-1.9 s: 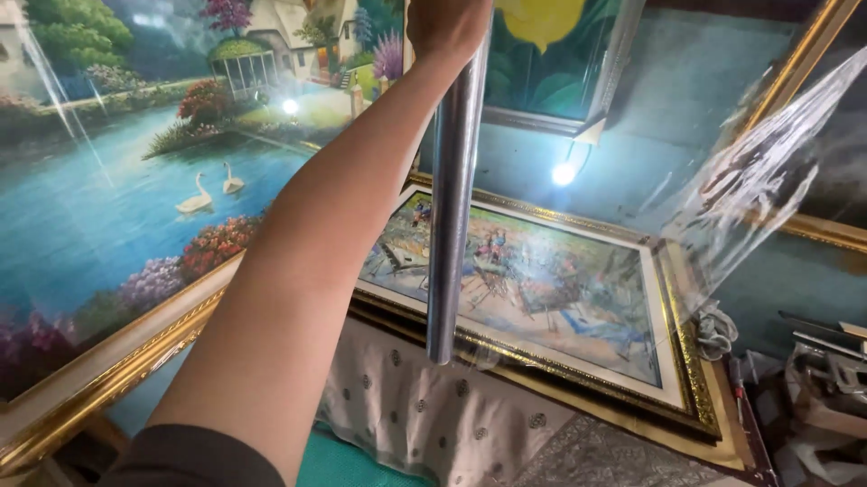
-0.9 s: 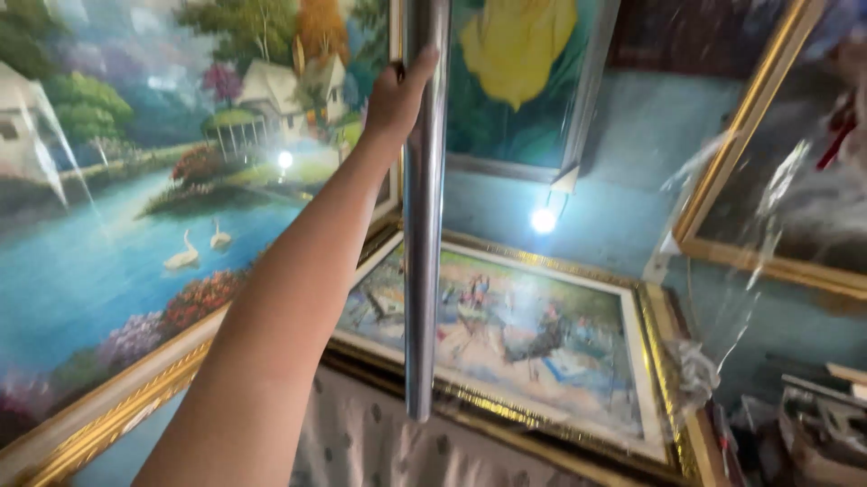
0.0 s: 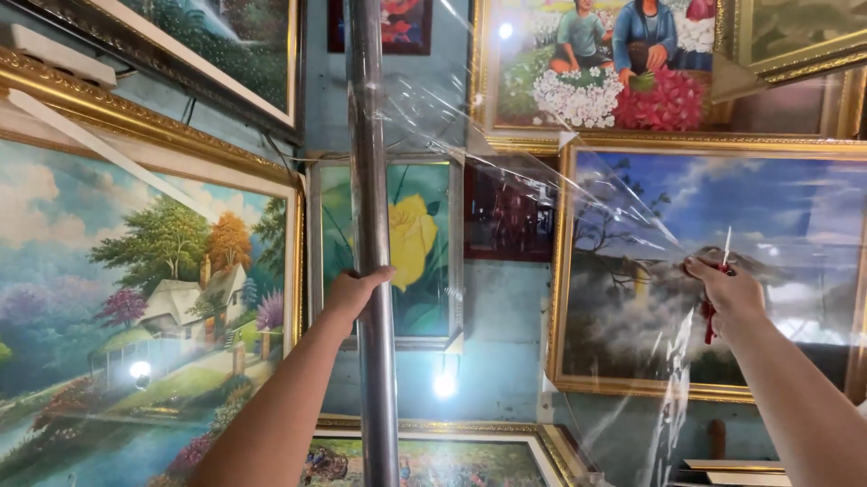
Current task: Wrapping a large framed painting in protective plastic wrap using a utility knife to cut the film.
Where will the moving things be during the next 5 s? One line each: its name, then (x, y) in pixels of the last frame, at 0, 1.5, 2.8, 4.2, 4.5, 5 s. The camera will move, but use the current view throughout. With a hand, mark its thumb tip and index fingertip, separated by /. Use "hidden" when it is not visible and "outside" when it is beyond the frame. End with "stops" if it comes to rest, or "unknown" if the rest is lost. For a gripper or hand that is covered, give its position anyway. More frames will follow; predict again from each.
roll of clear plastic wrap: (373, 243) outside outside outside outside outside
sheet of clear plastic film: (555, 257) outside outside outside outside outside
red utility knife: (714, 300) outside outside outside outside outside
left hand: (394, 267)/(362, 275) (377, 445)/(355, 416) outside/(372, 473) outside outside outside
right hand: (685, 263)/(698, 272) outside outside outside outside outside

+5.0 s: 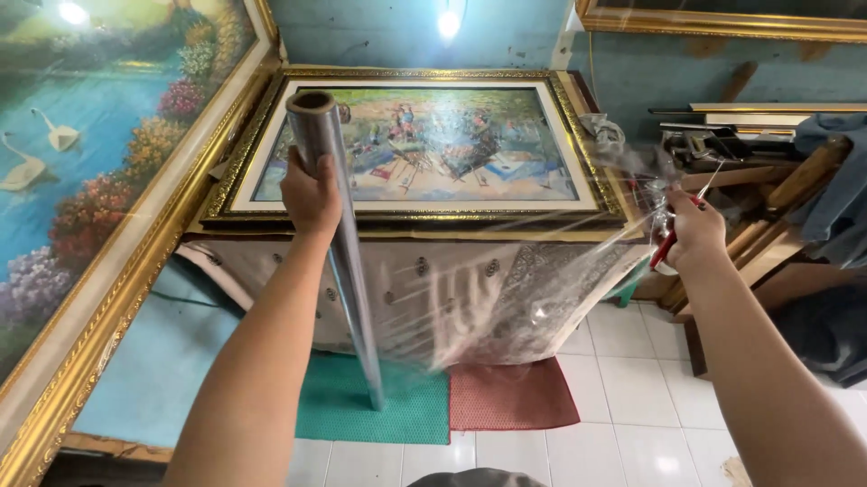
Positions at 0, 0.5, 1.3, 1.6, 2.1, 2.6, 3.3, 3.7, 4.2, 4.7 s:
roll of clear plastic wrap: (347, 257) (336, 258) (323, 261) (289, 263) (281, 265) (290, 263) (223, 242) (239, 262) (236, 264) (229, 259)
sheet of clear plastic film: (508, 250) (532, 241) (526, 264) (475, 280) (502, 257) (515, 262) (486, 254) (515, 266) (523, 272) (521, 256)
red utility knife: (679, 225) (734, 194) (761, 223) (673, 201) (729, 174) (760, 166) (750, 181) (812, 165) (860, 184) outside
left hand: (329, 151)/(317, 147) (337, 156)/(298, 149) (309, 198)/(289, 178) (272, 191)/(247, 169) (274, 194)/(235, 173) (277, 209)/(253, 188) (218, 185)/(174, 167) (227, 187)/(165, 171) (226, 209)/(187, 187) (224, 230)/(186, 205)
right hand: (668, 185)/(677, 195) (716, 153)/(725, 169) (732, 173)/(731, 184) (649, 217)/(669, 220) (693, 181)/(724, 173) (734, 179)/(760, 173) (714, 181)/(726, 178) (767, 167)/(793, 161) (811, 173)/(852, 161) (829, 170)/(849, 173)

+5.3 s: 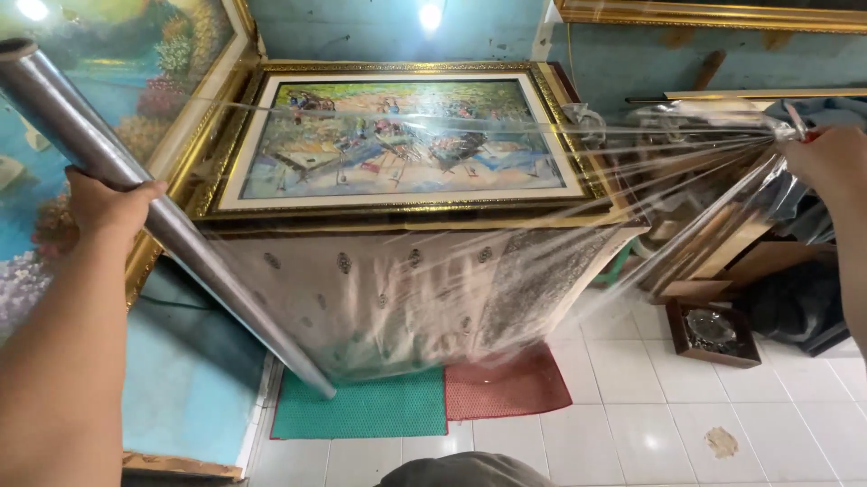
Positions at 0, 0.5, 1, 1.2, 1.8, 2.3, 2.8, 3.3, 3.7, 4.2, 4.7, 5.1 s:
roll of clear plastic wrap: (169, 227) (191, 221) (197, 200) (200, 197) (204, 193) (140, 180) (128, 172) (117, 156) (114, 154) (120, 156) (120, 162) (124, 167)
sheet of clear plastic film: (481, 230) (483, 227) (440, 212) (431, 223) (415, 217) (326, 173) (313, 159) (302, 141) (291, 136) (299, 145) stops
red utility knife: (805, 135) (728, 162) (623, 134) (594, 141) (521, 135) (278, 149) (179, 113) (152, 100) (132, 78) (131, 75) (137, 84) (176, 156)
left hand: (161, 183)/(96, 171) (170, 159)/(116, 148) (190, 157)/(129, 155) (188, 155)/(128, 156) (202, 118)/(191, 93) (153, 69)/(163, 69) (125, 56)/(132, 54) (104, 56)/(149, 65) (100, 52)/(150, 61) (108, 56)/(153, 60) (106, 59)/(151, 58) (106, 52)/(153, 54)
right hand: (782, 139)/(798, 158) (746, 112)/(745, 117) (630, 95)/(633, 96) (591, 112)/(596, 112) (517, 95)/(518, 110) (260, 133)/(264, 136) (171, 120)/(185, 127) (151, 114)/(151, 129) (127, 88)/(139, 103) (125, 83)/(138, 103) (123, 93)/(148, 104) (174, 163)/(185, 177)

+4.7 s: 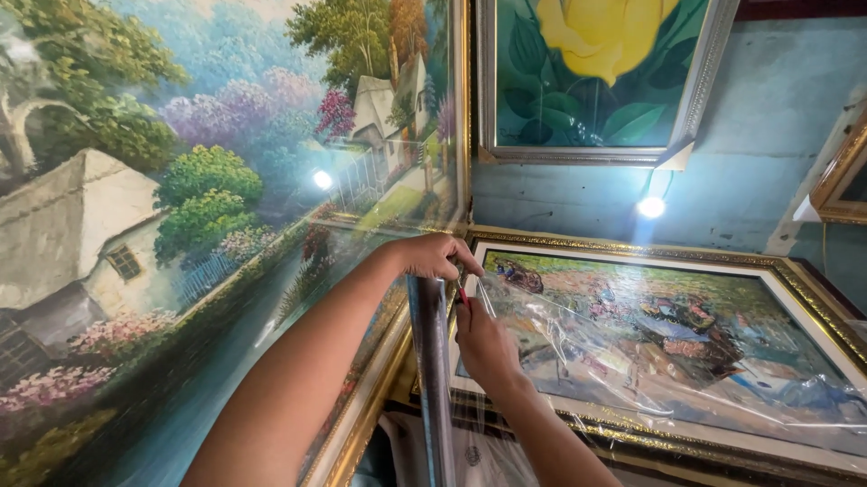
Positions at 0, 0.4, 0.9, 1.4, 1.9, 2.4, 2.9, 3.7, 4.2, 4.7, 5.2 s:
roll of clear plastic wrap: (433, 372) (435, 375) (433, 392) (444, 388) (439, 399) (427, 445) outside outside outside outside outside
sheet of clear plastic film: (630, 399) (628, 401) (620, 416) (624, 417) (621, 429) (561, 438) (554, 447) (554, 464) outside outside outside
red utility knife: (463, 298) (461, 357) (462, 409) (468, 417) (468, 424) outside outside outside outside outside outside
left hand: (451, 278)/(484, 277) (452, 271)/(485, 273) (458, 282)/(487, 280) (459, 380)/(462, 387) (473, 388)/(481, 386) (475, 400)/(483, 373) (468, 470)/(469, 447) (475, 474)/(475, 476) outside outside outside
right hand: (458, 309)/(460, 311) (462, 367)/(461, 378) (459, 418)/(462, 420) (465, 418)/(466, 420) (467, 434)/(468, 433) outside outside outside outside outside outside

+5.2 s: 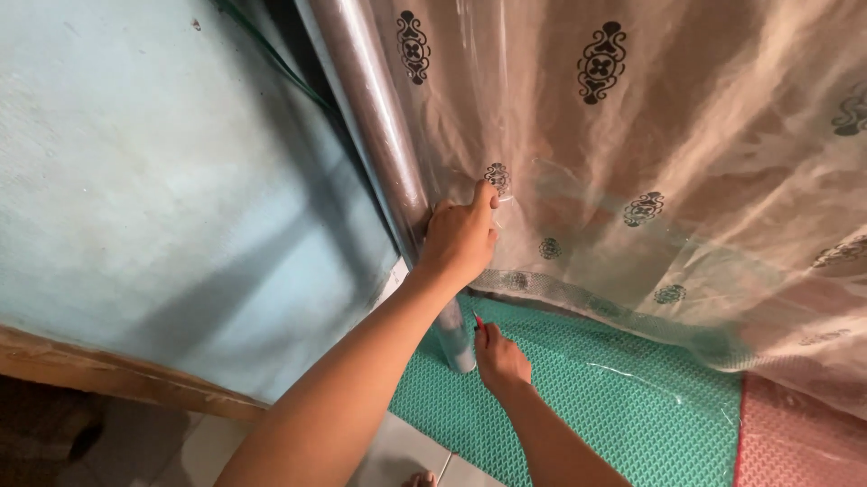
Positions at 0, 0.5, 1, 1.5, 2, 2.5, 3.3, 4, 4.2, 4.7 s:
roll of clear plastic wrap: (400, 183) (409, 200) (401, 195) (401, 195) (401, 195) (401, 195) (401, 195) outside hidden hidden
sheet of clear plastic film: (650, 210) (627, 231) (611, 233) (619, 234) (609, 237) (645, 200) hidden hidden hidden hidden
red utility knife: (480, 325) (490, 348) (490, 349) (490, 347) (492, 370) (507, 361) hidden hidden hidden hidden
left hand: (492, 231)/(492, 208) (497, 228)/(496, 205) (484, 308)/(504, 290) (507, 298)/(507, 291) (510, 294)/(505, 275) (521, 275)/(502, 271) outside unknown
right hand: (478, 332)/(481, 338) (494, 353)/(493, 358) (493, 352)/(493, 357) (493, 348)/(490, 357) (493, 370)/(502, 379) (500, 351)/(527, 369) unknown

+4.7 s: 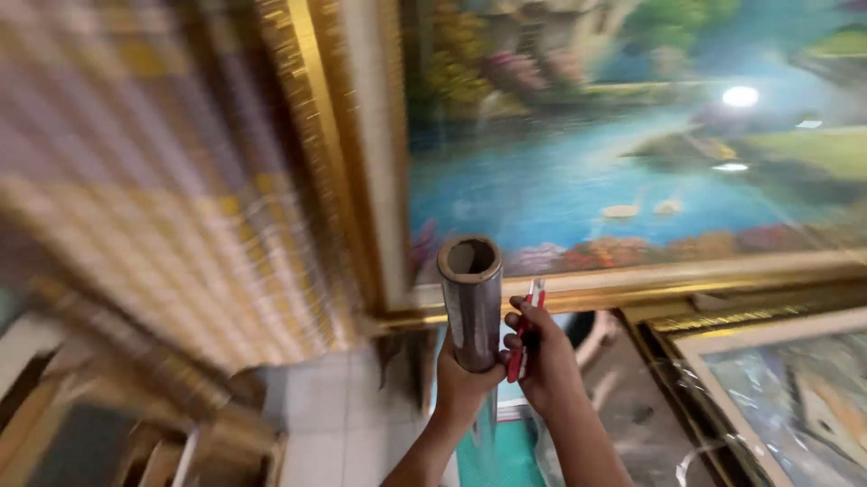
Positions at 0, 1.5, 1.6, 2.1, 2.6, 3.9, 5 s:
roll of clear plastic wrap: (475, 352) outside outside hidden hidden hidden hidden
sheet of clear plastic film: (691, 419) (691, 419) (691, 419) (691, 419) (691, 419) outside outside
red utility knife: (524, 331) hidden hidden outside hidden hidden hidden
left hand: (510, 355)/(488, 330) outside outside outside unknown
right hand: (522, 306)/(518, 302) outside outside outside unknown

